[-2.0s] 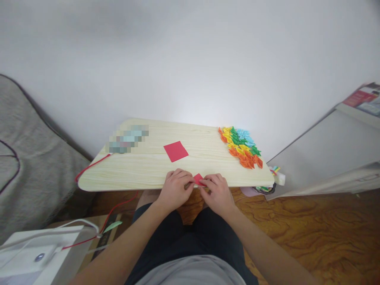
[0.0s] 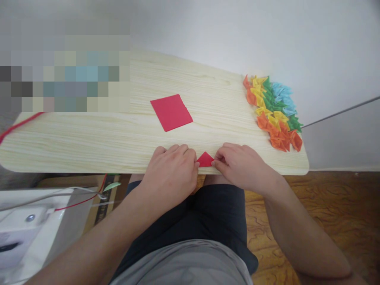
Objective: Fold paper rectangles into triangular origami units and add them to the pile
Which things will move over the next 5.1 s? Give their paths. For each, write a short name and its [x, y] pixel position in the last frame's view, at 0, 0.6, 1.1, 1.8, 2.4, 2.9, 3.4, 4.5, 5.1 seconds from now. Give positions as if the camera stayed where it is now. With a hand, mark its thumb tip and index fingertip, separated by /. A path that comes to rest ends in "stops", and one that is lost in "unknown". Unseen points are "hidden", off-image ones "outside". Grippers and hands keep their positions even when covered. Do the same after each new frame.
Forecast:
small folded red origami paper: [205, 161] [207, 161] [207, 160] [207, 160] [207, 159] [207, 160] [202, 169] hidden hidden
left hand: [198, 164]/[191, 167] [204, 164]/[200, 163] [201, 162]/[199, 163] [194, 166]/[205, 165] [193, 169]/[203, 168] [191, 178]/[205, 169] [189, 179]/[200, 178] unknown
right hand: [215, 160]/[220, 164] [214, 161]/[219, 164] [214, 160]/[219, 164] [220, 162]/[220, 160] [212, 179]/[209, 167] [210, 182]/[205, 167] [208, 178]/[205, 171] unknown

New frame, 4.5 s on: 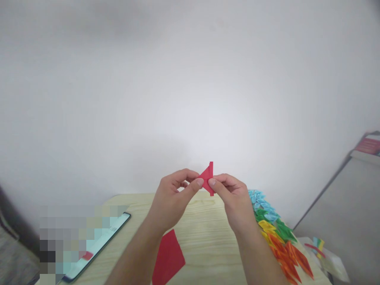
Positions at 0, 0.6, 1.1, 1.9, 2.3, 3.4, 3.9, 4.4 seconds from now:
small folded red origami paper: [208, 178] [203, 181] [206, 184] [215, 187] [217, 191] [208, 190] stops
left hand: [204, 180]/[204, 182] [199, 171]/[201, 183] [202, 173]/[202, 185] [206, 183]/[211, 177] [209, 186]/[213, 180] [204, 181]/[205, 184] stops
right hand: [210, 181]/[208, 183] [207, 183]/[204, 190] [208, 187]/[205, 191] [211, 184]/[208, 190] [207, 187]/[211, 177] [210, 186]/[208, 185] [208, 186]/[208, 188] [210, 186]/[207, 191]

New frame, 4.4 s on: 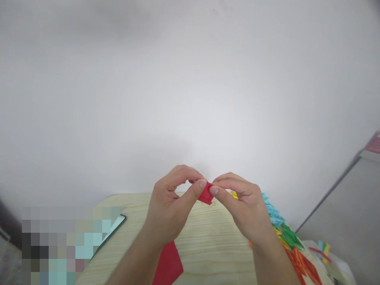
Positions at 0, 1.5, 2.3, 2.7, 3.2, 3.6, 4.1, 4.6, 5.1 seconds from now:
small folded red origami paper: [207, 192] [208, 178] [209, 178] [210, 181] [210, 192] [208, 192] [209, 190] [208, 191] [209, 184]
left hand: [205, 181]/[206, 188] [199, 179]/[198, 182] [202, 178]/[201, 185] [204, 180]/[204, 192] [208, 177]/[209, 181] [207, 176]/[206, 184] [206, 178]/[206, 183] [207, 180]/[205, 184] [209, 185]/[212, 185]
right hand: [212, 189]/[208, 194] [218, 184]/[219, 182] [219, 186]/[217, 182] [221, 184]/[218, 183] [220, 188]/[217, 191] [220, 186]/[217, 189] [219, 183]/[216, 185] [217, 184]/[217, 189] [218, 183]/[215, 182]

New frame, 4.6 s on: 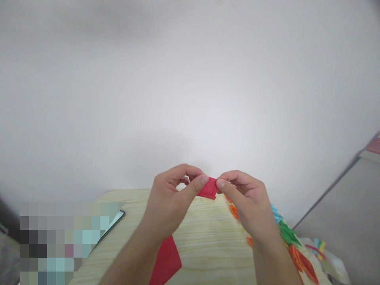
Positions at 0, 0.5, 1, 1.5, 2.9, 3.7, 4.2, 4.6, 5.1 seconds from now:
small folded red origami paper: [208, 188] [209, 181] [210, 185] [211, 180] [211, 182] [212, 184] [215, 188] [217, 191] [215, 192]
left hand: [208, 177]/[205, 181] [209, 182]/[212, 182] [209, 185]/[211, 190] [205, 179]/[205, 181] [208, 182]/[209, 182] [204, 191]/[214, 186] [206, 191]/[215, 191] [205, 191]/[218, 193] [206, 192]/[215, 191]
right hand: [218, 181]/[217, 186] [218, 180]/[215, 178] [214, 186]/[212, 189] [213, 186]/[211, 180] [214, 189]/[215, 181] [219, 188]/[216, 185] [220, 192]/[219, 189] [221, 192]/[218, 188] [218, 198]/[218, 194]

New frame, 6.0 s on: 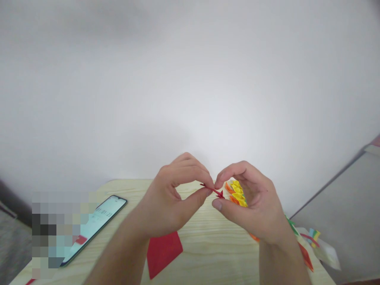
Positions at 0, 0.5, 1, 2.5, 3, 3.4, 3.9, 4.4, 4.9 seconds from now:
small folded red origami paper: [214, 191] [213, 180] [215, 175] outside outside stops
left hand: [208, 189]/[220, 192] [208, 182]/[213, 182] [205, 175]/[205, 176] outside outside outside outside outside outside
right hand: [218, 200]/[221, 186] [219, 182]/[220, 183] [219, 182]/[218, 179] outside outside outside outside outside outside

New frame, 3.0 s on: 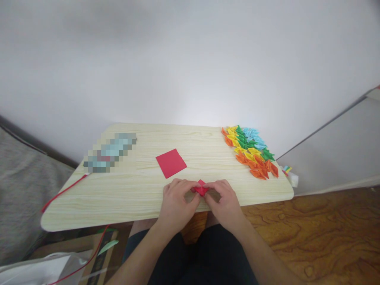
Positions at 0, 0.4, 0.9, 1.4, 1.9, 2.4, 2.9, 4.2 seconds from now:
left hand: [197, 193]/[202, 188] [197, 195]/[200, 193] [196, 193]/[198, 194] [195, 192]/[195, 193] [193, 190]/[195, 192] [197, 186]/[194, 191] [194, 191]/[196, 192] [195, 187]/[193, 190]
right hand: [207, 194]/[202, 188] [206, 198]/[203, 194] [206, 195]/[204, 193] [207, 192]/[206, 192] [207, 190]/[206, 190] [205, 185]/[208, 191] [203, 191]/[201, 191] [205, 187]/[207, 189]

